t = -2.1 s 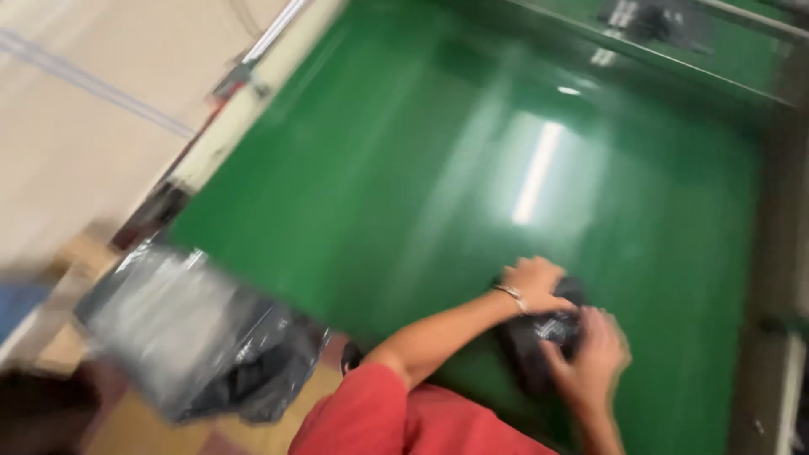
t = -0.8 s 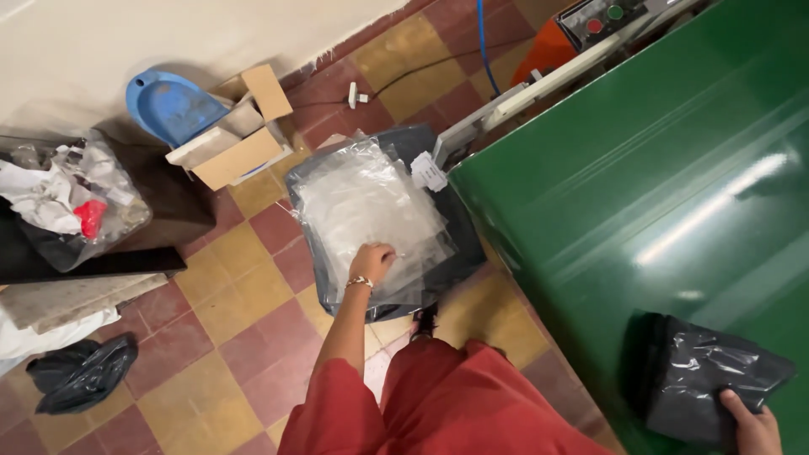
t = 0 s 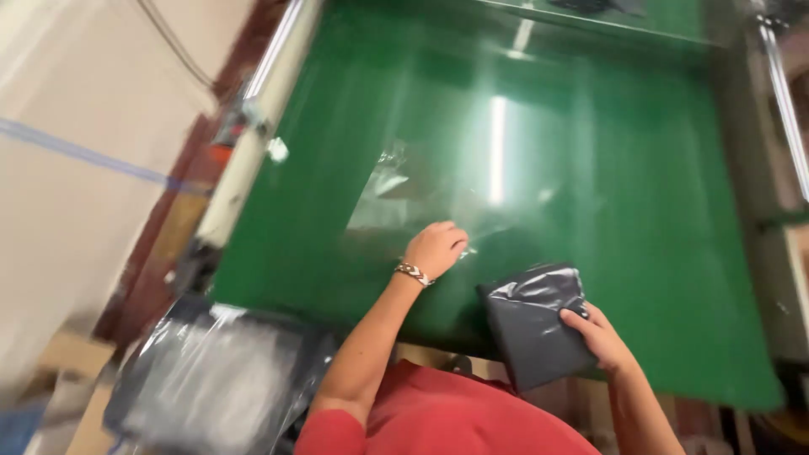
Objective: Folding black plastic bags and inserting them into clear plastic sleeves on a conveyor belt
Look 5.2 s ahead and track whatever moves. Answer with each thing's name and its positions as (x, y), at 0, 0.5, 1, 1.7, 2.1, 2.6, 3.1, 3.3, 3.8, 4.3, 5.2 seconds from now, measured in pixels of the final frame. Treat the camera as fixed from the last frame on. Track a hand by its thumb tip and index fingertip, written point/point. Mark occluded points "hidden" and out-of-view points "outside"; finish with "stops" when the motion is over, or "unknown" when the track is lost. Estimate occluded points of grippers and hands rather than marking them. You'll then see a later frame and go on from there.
folded black plastic bag bundle: (541, 325) (533, 318) (506, 306) (474, 311) (483, 291) (481, 289) (487, 297) (494, 314) (509, 303) (392, 219) (435, 253)
clear plastic sleeve: (407, 209) (447, 224) (446, 223) (466, 229) (472, 247) (468, 252) (484, 257) (494, 276) (509, 302) (401, 231) (443, 262)
left hand: (462, 241)/(463, 247) (484, 259)/(482, 254) (508, 261)/(491, 246) (509, 251)/(508, 250) (463, 282)/(447, 279) (446, 282)/(430, 277) (454, 283)/(451, 288) (456, 304)/(452, 312) (454, 307)/(450, 331) (359, 307)/(361, 318) (230, 302)/(208, 302)
right hand: (560, 312)/(557, 309) (568, 308)/(566, 308) (540, 296)/(540, 295) (501, 297)/(505, 284) (523, 260)/(525, 259) (519, 256)/(516, 258) (529, 276)/(531, 280) (543, 300)/(546, 307) (564, 281)/(573, 284) (480, 229)/(479, 229) (516, 280)/(524, 275)

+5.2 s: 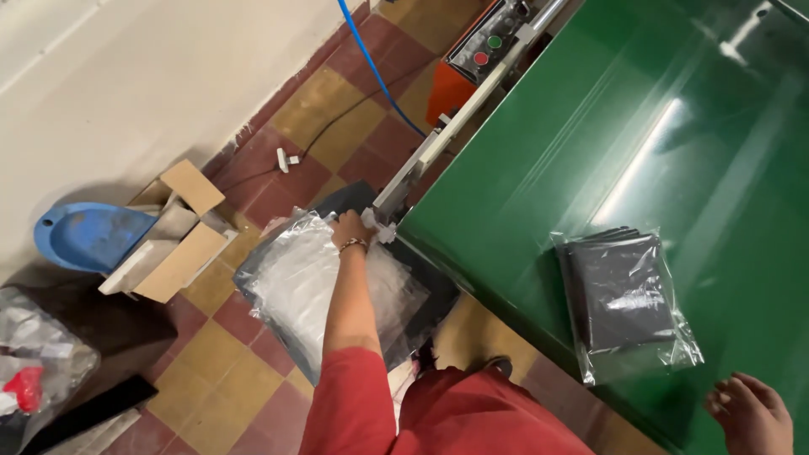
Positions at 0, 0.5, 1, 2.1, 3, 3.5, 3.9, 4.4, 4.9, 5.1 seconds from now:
folded black plastic bag bundle: (619, 291) (619, 291) (621, 295) (590, 276) (622, 269) (615, 264) (612, 288) (602, 282) outside outside
clear plastic sleeve: (624, 306) (624, 306) (624, 309) (604, 286) (631, 280) (624, 275) (622, 300) (615, 293) outside outside
small white paper label: hidden hidden hidden (686, 409) (641, 331) (613, 274) (664, 246) (664, 255) hidden hidden
left hand: (377, 229)/(355, 217) (358, 229)/(362, 230) (335, 225)/(332, 224) (624, 368)/(638, 351) (671, 339)/(658, 336) (676, 341)/(662, 334) (710, 325)/(717, 296) (711, 339)/(689, 328) outside outside
right hand: (729, 379)/(734, 376) (719, 360)/(719, 360) (710, 344)/(713, 339) (701, 422)/(701, 412) (656, 339)/(653, 330) (633, 296)/(635, 286) (677, 339)/(665, 320) (634, 376)/(632, 377) outside outside

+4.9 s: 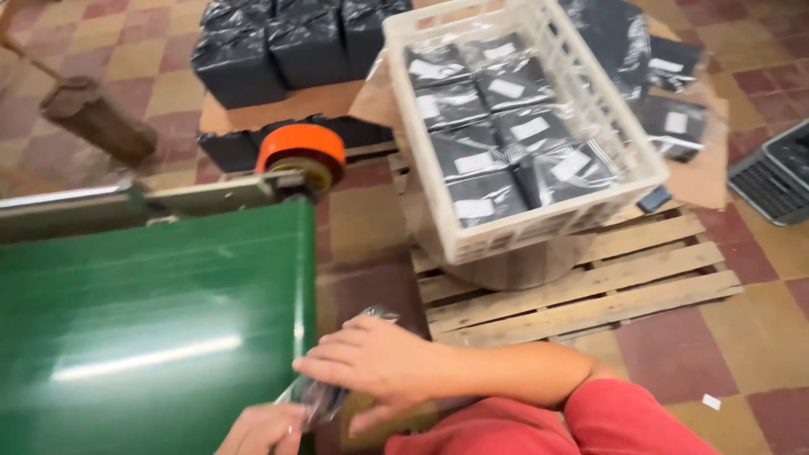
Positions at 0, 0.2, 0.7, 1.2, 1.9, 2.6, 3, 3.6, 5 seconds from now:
folded black plastic bag bundle: (331, 389) (455, 304) (549, 99) (490, 176) (493, 191) (483, 177) hidden hidden hidden
clear plastic sleeve: (334, 384) (455, 304) (550, 96) (490, 173) (493, 191) (483, 177) hidden hidden hidden
left hand: (290, 426)/(308, 414) (435, 300)/(435, 304) (550, 74)/(519, 56) (509, 131)/(484, 143) (500, 203)/(486, 167) (517, 222)/(495, 191) (439, 396)/(425, 385) outside unknown
right hand: (351, 437)/(298, 365) (479, 336)/(453, 291) (550, 130)/(561, 106) (497, 175)/(497, 169) (530, 208)/(494, 159) (514, 211)/(483, 165) (450, 207)/(426, 174) (350, 436)/(303, 442) outside

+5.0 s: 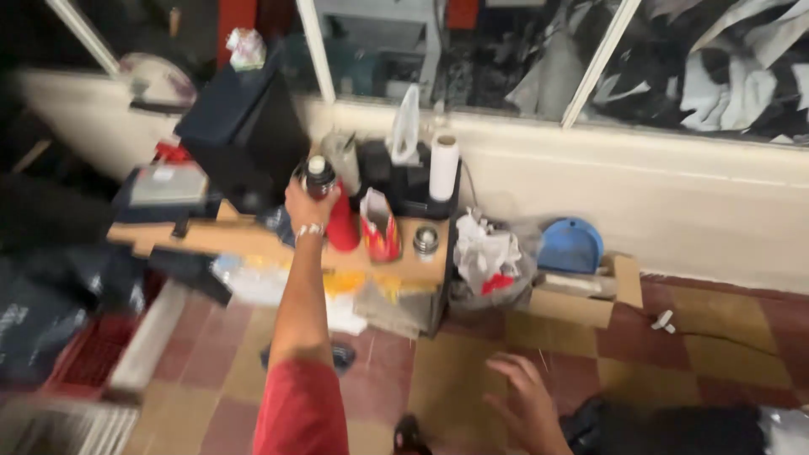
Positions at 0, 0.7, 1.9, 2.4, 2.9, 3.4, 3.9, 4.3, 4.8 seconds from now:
red thermos with black top: (332, 206) (317, 230) (449, 245) (446, 244) (449, 245) (451, 243) (451, 242) (446, 239) (434, 212)
open red yerba mate packet: (379, 227) (379, 227) (357, 228) (331, 219) (320, 205) (315, 193) (314, 192) (314, 192) (323, 194)
left hand: (339, 191)/(297, 174) (332, 225)/(294, 197) (336, 217)/(334, 219) (308, 211)/(303, 206) (311, 199)/(302, 192) (324, 196)/(316, 189) (327, 195)/(320, 188) (333, 196)/(326, 188) (374, 205)/(385, 152)
right hand: (486, 394)/(488, 365) (312, 279)/(337, 213) (454, 276)/(464, 228) (453, 275)/(461, 227) (454, 275)/(464, 227) (458, 274)/(466, 225) (460, 271)/(465, 224) (449, 270)/(461, 223) (409, 247)/(455, 188)

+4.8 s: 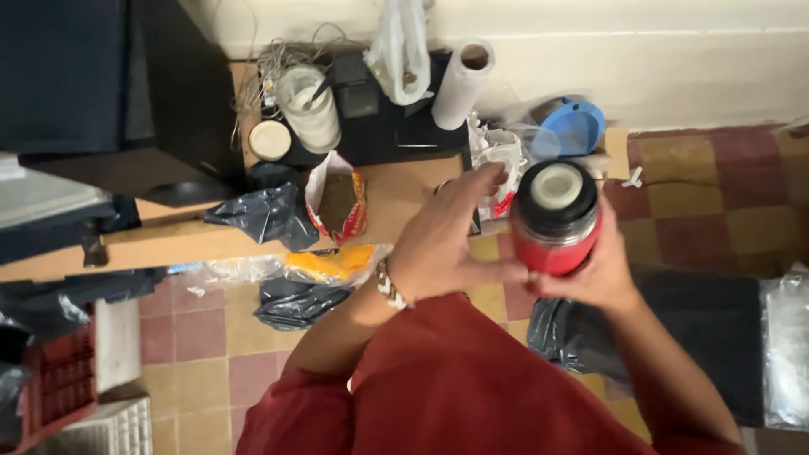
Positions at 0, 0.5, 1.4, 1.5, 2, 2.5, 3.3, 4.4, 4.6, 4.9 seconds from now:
red thermos with black top: (555, 221) (411, 212) (418, 204) hidden hidden hidden hidden hidden hidden hidden
left hand: (526, 285)/(504, 166) (432, 237)/(393, 171) (481, 189)/(440, 153) (542, 242)/(520, 216) outside outside outside outside outside outside
right hand: (524, 277)/(586, 179) (435, 298)/(459, 224) outside outside outside outside outside outside outside outside

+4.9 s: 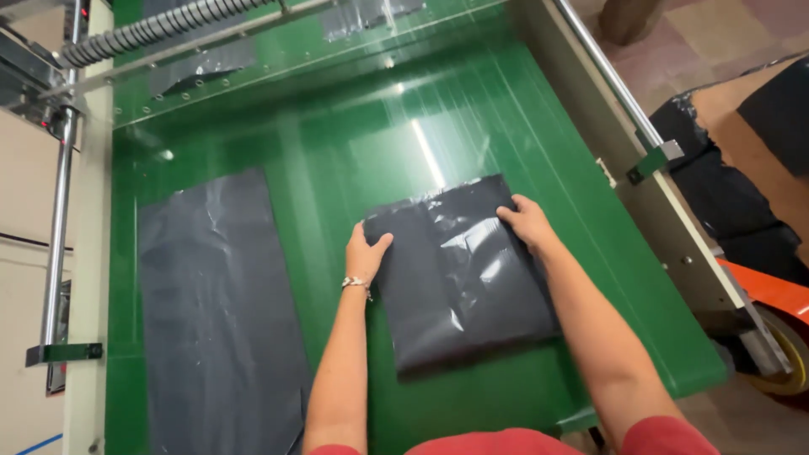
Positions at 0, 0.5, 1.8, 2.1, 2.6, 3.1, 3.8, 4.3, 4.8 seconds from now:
stack of black plastic bags: (460, 276) (458, 262) (470, 297) (472, 305) (479, 305) (487, 324) (491, 315) (482, 336) (482, 336)
stack of black plastic bags: (221, 318) (221, 318) (221, 318) (221, 318) (221, 318) (221, 318) (221, 318) (221, 318) (232, 332)
left hand: (388, 235)/(371, 225) (474, 260)/(465, 246) (458, 290)/(439, 259) (496, 312)/(482, 278) (435, 353)/(422, 364) (423, 295)/(457, 321) (460, 318)/(437, 310) outside/(261, 448) outside/(284, 451)
right hand: (496, 211)/(501, 210) (482, 214)/(514, 187) (488, 317)/(488, 273) (449, 302)/(460, 261) (458, 372)/(461, 315) (508, 352)/(501, 362) (472, 352)/(466, 319) (336, 423)/(327, 403) (312, 390)/(328, 370)

